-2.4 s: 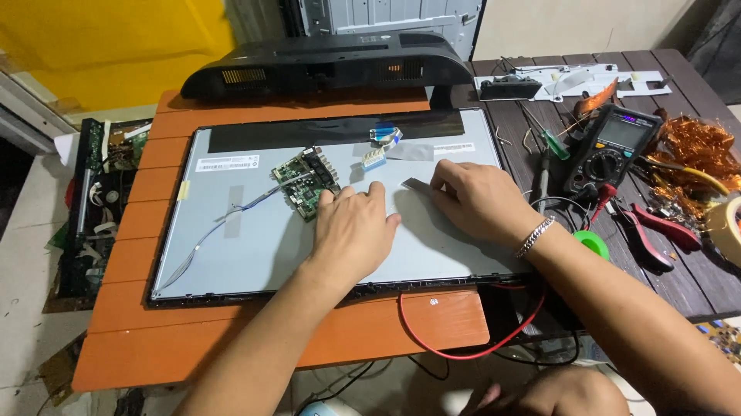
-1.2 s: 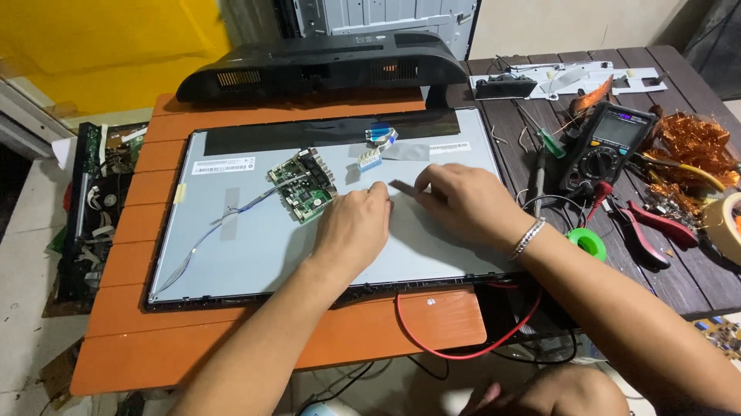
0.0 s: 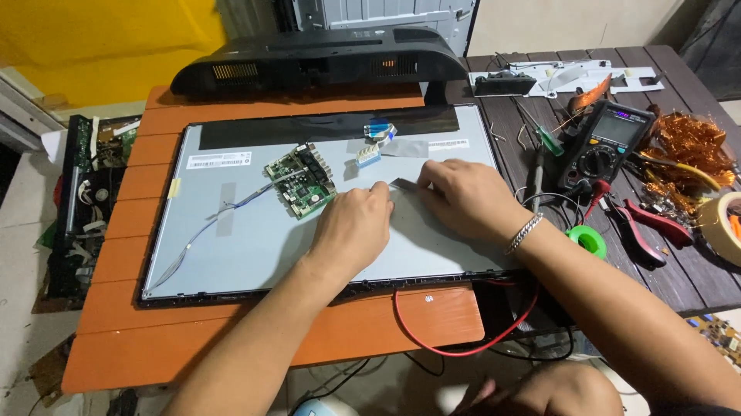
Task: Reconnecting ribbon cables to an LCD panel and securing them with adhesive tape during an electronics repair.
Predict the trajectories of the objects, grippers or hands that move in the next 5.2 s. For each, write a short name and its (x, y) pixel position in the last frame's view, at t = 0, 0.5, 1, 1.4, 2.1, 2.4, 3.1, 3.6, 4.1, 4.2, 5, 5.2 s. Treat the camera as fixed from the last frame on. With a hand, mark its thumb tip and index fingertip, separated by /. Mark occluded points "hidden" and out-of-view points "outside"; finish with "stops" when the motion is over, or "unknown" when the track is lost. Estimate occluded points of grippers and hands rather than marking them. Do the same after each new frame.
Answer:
flat metal cutter blade: (406, 186) (433, 167) (451, 144) (422, 175) (429, 158) (431, 155) (449, 161) stops
small black and red component: hidden hidden (365, 252) (367, 241) hidden hidden (356, 241) (355, 243) (338, 241) (335, 241) (309, 239) (308, 239)
left hand: (385, 201)/(379, 211) (385, 200)/(377, 211) (395, 189)/(396, 204) (397, 183)/(399, 192) (390, 200)/(392, 207) (386, 200)/(389, 210) (383, 200)/(387, 210) (390, 198)/(386, 211) (380, 196)/(378, 203) (379, 200)/(376, 210) stops
right hand: (447, 174)/(445, 163) (448, 174)/(452, 167) (450, 149)/(453, 151) (433, 179)/(434, 177) (433, 167)/(436, 163) (436, 165)/(439, 159) (440, 174)/(444, 151) (424, 175)/(425, 176) (428, 176)/(433, 180) (428, 176)/(435, 179) (465, 176)/(465, 168) (469, 175)/(472, 166)

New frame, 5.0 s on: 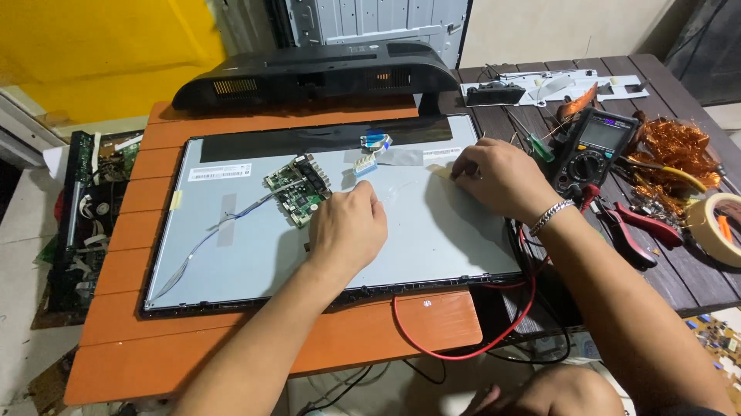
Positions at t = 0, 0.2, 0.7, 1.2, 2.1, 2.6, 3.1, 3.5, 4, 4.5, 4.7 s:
flat metal cutter blade: (441, 172) (441, 172) (441, 172) (450, 174) (391, 196) (395, 189) (413, 178) (391, 190) (387, 193) (401, 190) (409, 186)
right hand: (460, 182)/(460, 174) (464, 182)/(467, 172) (462, 185)/(465, 176) (464, 187)/(464, 169) (412, 202)/(405, 196) (419, 194)/(410, 187) (440, 188)/(430, 177) (411, 197)/(401, 186) (408, 200)/(397, 188) (422, 197)/(416, 189) (428, 192)/(423, 184)

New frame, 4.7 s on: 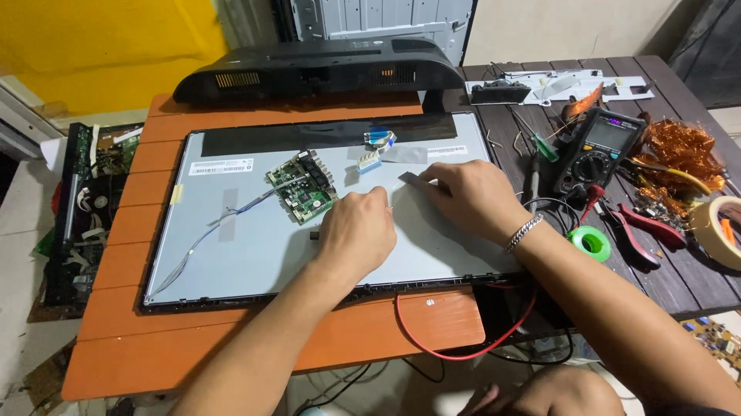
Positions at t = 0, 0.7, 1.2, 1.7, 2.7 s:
flat metal cutter blade: (415, 181) (423, 176) (434, 164) stops
left hand: (381, 208)/(379, 217) (382, 209)/(380, 218) (377, 208)/(375, 217) (392, 203)/(387, 210) (402, 187)/(402, 194)
right hand: (433, 189)/(428, 180) (438, 182)/(434, 175) (451, 177)/(450, 166) (422, 183)/(426, 185) (482, 133)/(475, 130)

